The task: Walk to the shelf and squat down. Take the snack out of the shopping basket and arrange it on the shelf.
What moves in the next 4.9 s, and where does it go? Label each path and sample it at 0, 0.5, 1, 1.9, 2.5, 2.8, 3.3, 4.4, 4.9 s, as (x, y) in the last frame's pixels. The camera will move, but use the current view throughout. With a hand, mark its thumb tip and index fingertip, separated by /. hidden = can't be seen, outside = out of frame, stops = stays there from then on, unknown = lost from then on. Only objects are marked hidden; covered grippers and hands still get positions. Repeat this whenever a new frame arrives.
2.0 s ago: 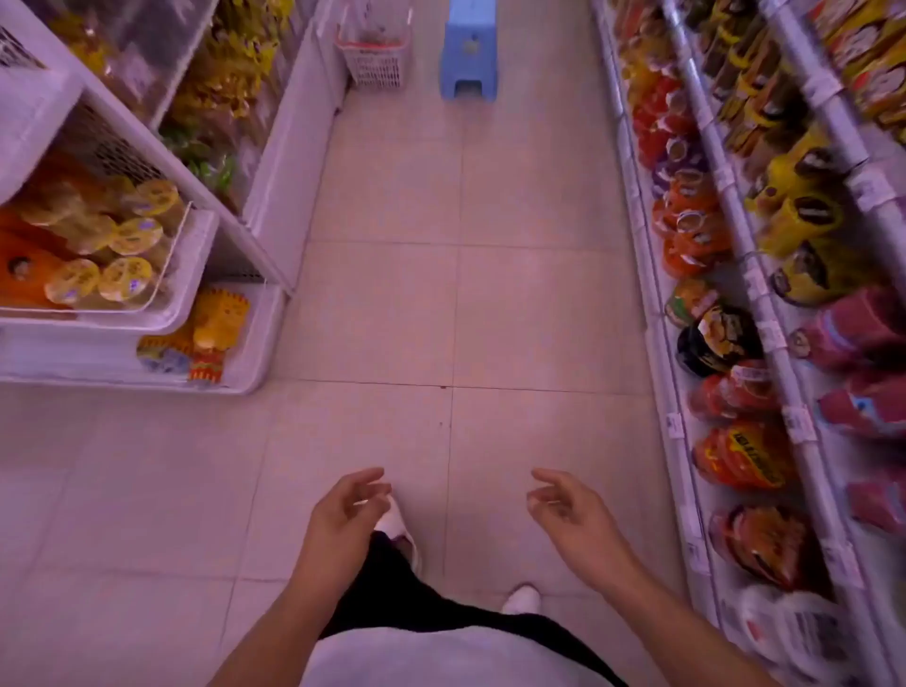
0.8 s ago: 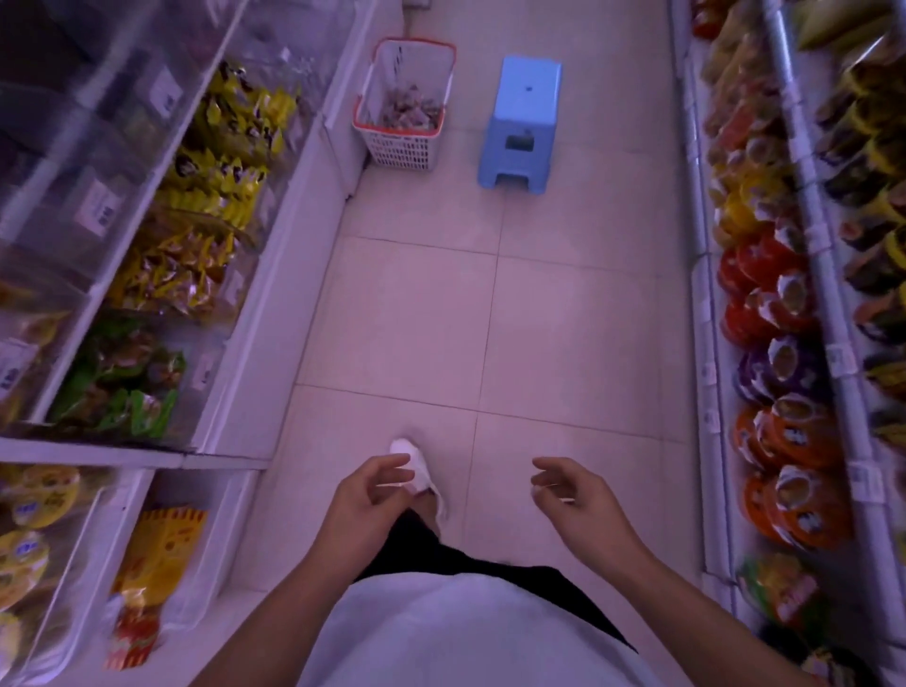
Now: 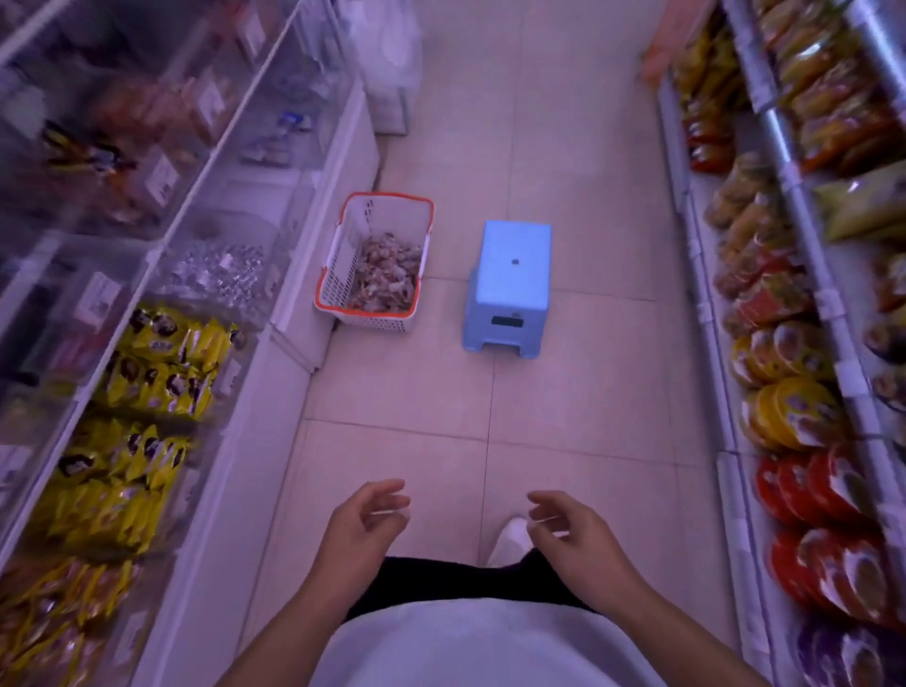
left hand: (405, 516)/(408, 488) (414, 291)/(419, 273) (423, 190)/(420, 172) (360, 191)/(353, 192) (362, 268)/(359, 275) (368, 285)/(360, 289) (365, 291)/(345, 296) (374, 302)/(351, 302) (371, 297)/(362, 290)
right hand: (535, 529)/(525, 500) (512, 294)/(508, 282) (510, 206)/(503, 204) (395, 164)/(391, 173) (375, 252)/(366, 258) (381, 264)/(369, 265) (378, 292)/(352, 287) (375, 290)/(353, 291) (367, 285)/(367, 285)

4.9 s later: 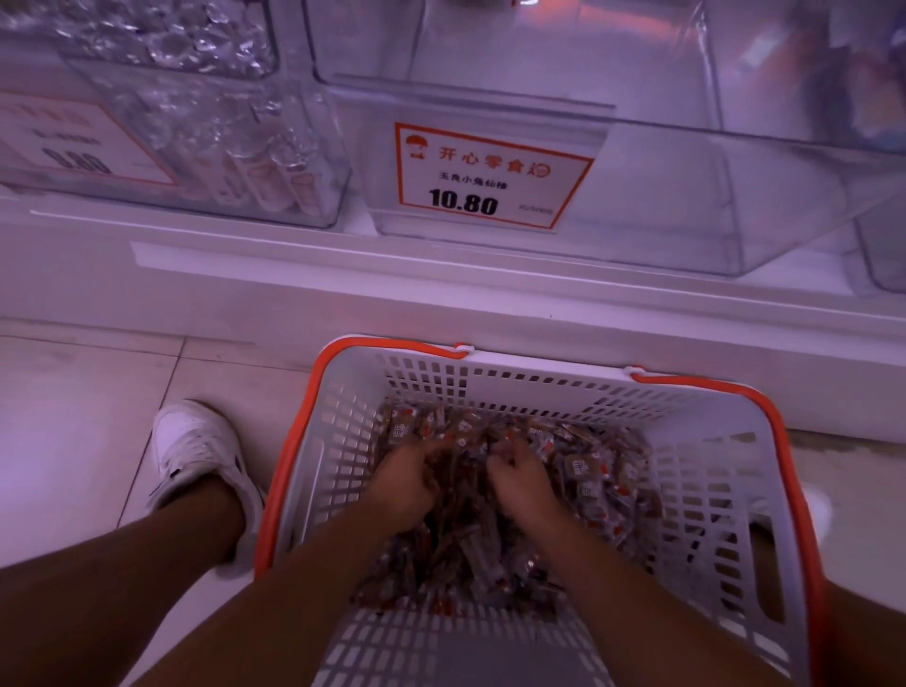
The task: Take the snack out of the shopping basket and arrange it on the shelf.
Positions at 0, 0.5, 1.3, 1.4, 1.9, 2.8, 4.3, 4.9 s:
bunch of clear-wrapped brown snacks: hidden hidden (631, 394) (596, 357) (556, 300) outside outside outside
left hand: (434, 480)/(460, 450) (416, 484)/(425, 463) (665, 434)/(619, 217) (640, 310)/(605, 230) (545, 327)/(514, 224) unknown
right hand: (487, 458)/(489, 455) (443, 434)/(459, 420) (615, 390)/(580, 301) (590, 363)/(576, 245) (580, 287)/(568, 247) (560, 197)/outside (477, 28)/outside (482, 9)/outside

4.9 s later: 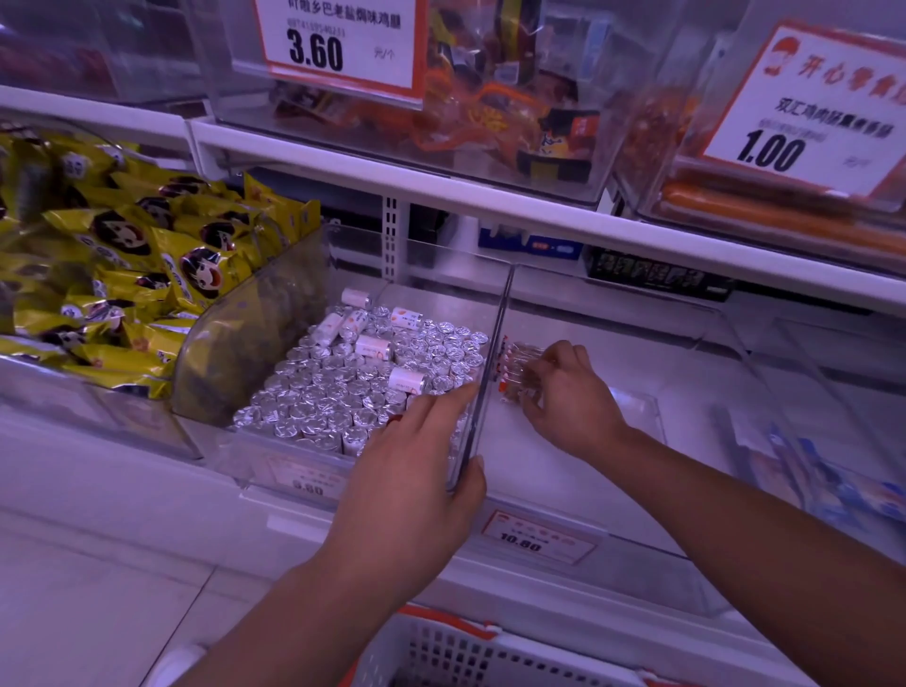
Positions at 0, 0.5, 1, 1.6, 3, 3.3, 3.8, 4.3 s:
bunch of clear-wrapped brown snacks: hidden hidden hidden hidden hidden outside outside (609, 664)
left hand: (481, 456)/(482, 377) (469, 465)/(470, 389) outside outside outside outside outside/(560, 660) (576, 602)/(602, 616)
right hand: (530, 398)/(534, 378) (557, 368)/(558, 335) outside outside outside outside outside (606, 674)/(596, 635)

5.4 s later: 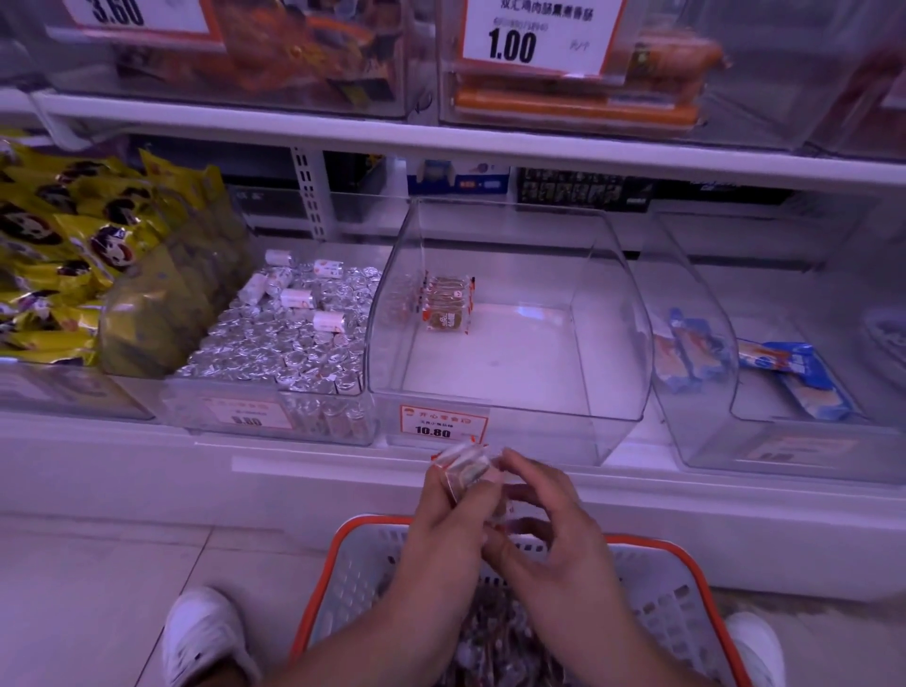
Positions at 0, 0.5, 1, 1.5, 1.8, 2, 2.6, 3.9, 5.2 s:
bunch of clear-wrapped brown snacks: (471, 479) (427, 364) (441, 324) (443, 319) (438, 320) (443, 333) stops
bunch of clear-wrapped brown snacks: hidden hidden hidden hidden hidden hidden hidden (504, 583) (468, 556)
left hand: (494, 479)/(497, 453) (398, 374)/(424, 330) (361, 366)/(361, 329) (357, 367)/(363, 333) (362, 366)/(367, 328) (350, 369)/(362, 320) outside/(457, 642) (442, 541)/(440, 542) (455, 505)/(451, 472)
right hand: (483, 529)/(500, 455) (434, 399)/(441, 332) (447, 348)/(435, 320) (446, 334)/(437, 288) (436, 337)/(433, 287) (458, 314)/(458, 260) (513, 679)/(528, 622) (522, 589)/(498, 557) (487, 543)/(468, 526)

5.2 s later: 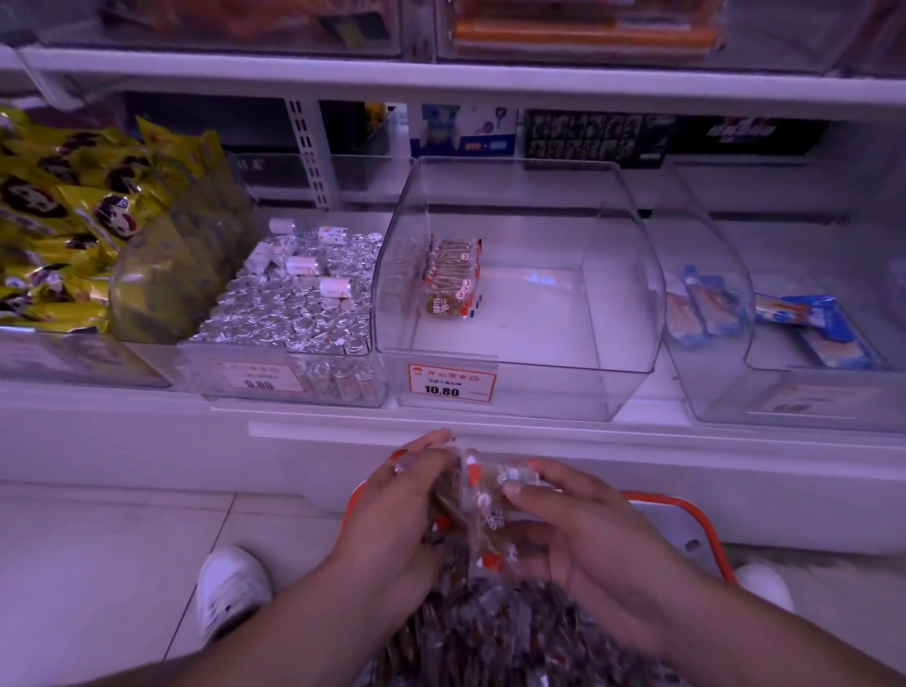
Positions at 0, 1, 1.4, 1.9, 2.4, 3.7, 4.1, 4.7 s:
bunch of clear-wrapped brown snacks: (478, 507) (472, 464) (483, 471) (482, 467) (471, 410) (436, 307) (434, 309) (440, 328)
left hand: (465, 460)/(461, 429) (489, 448)/(466, 415) (529, 497)/(499, 435) (539, 494)/(505, 416) (531, 455)/(482, 338) (365, 328)/(366, 292) (367, 330)/(366, 293) (420, 384)/(433, 383)
right hand: (497, 493)/(478, 478) (512, 460)/(497, 483) (516, 471)/(472, 466) (509, 444)/(460, 459) (500, 411)/(447, 411) (439, 330)/(441, 273) (428, 338)/(436, 278) (533, 392)/(510, 374)

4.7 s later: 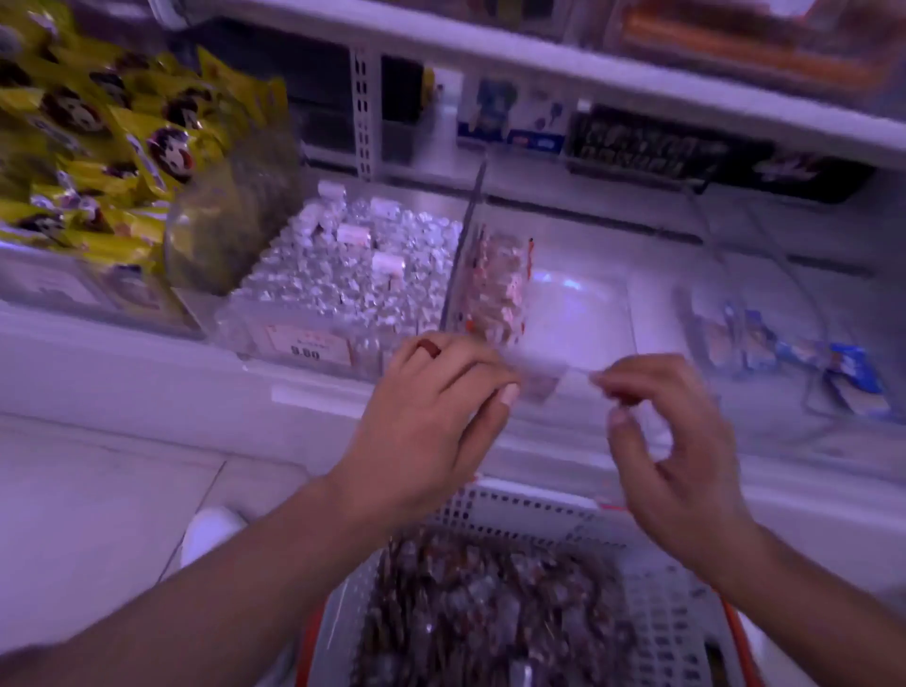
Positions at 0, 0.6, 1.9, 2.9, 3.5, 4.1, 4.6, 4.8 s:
bunch of clear-wrapped brown snacks: hidden hidden (564, 547) (548, 478) (495, 451) (537, 460) (536, 477) (517, 470)
left hand: (506, 376)/(510, 376) (438, 643)/(444, 580) (590, 507)/(586, 502) (540, 464)/(530, 452) (514, 456)/(504, 433) (544, 448)/(530, 434) (581, 472)/(543, 447) (569, 453)/(534, 443)
right hand: (615, 401)/(590, 379) (451, 670)/(471, 594) (570, 577)/(546, 514) (563, 499)/(557, 464) (604, 450)/(624, 434) (593, 443)/(566, 446) (542, 492)/(500, 463) (519, 510)/(495, 461)

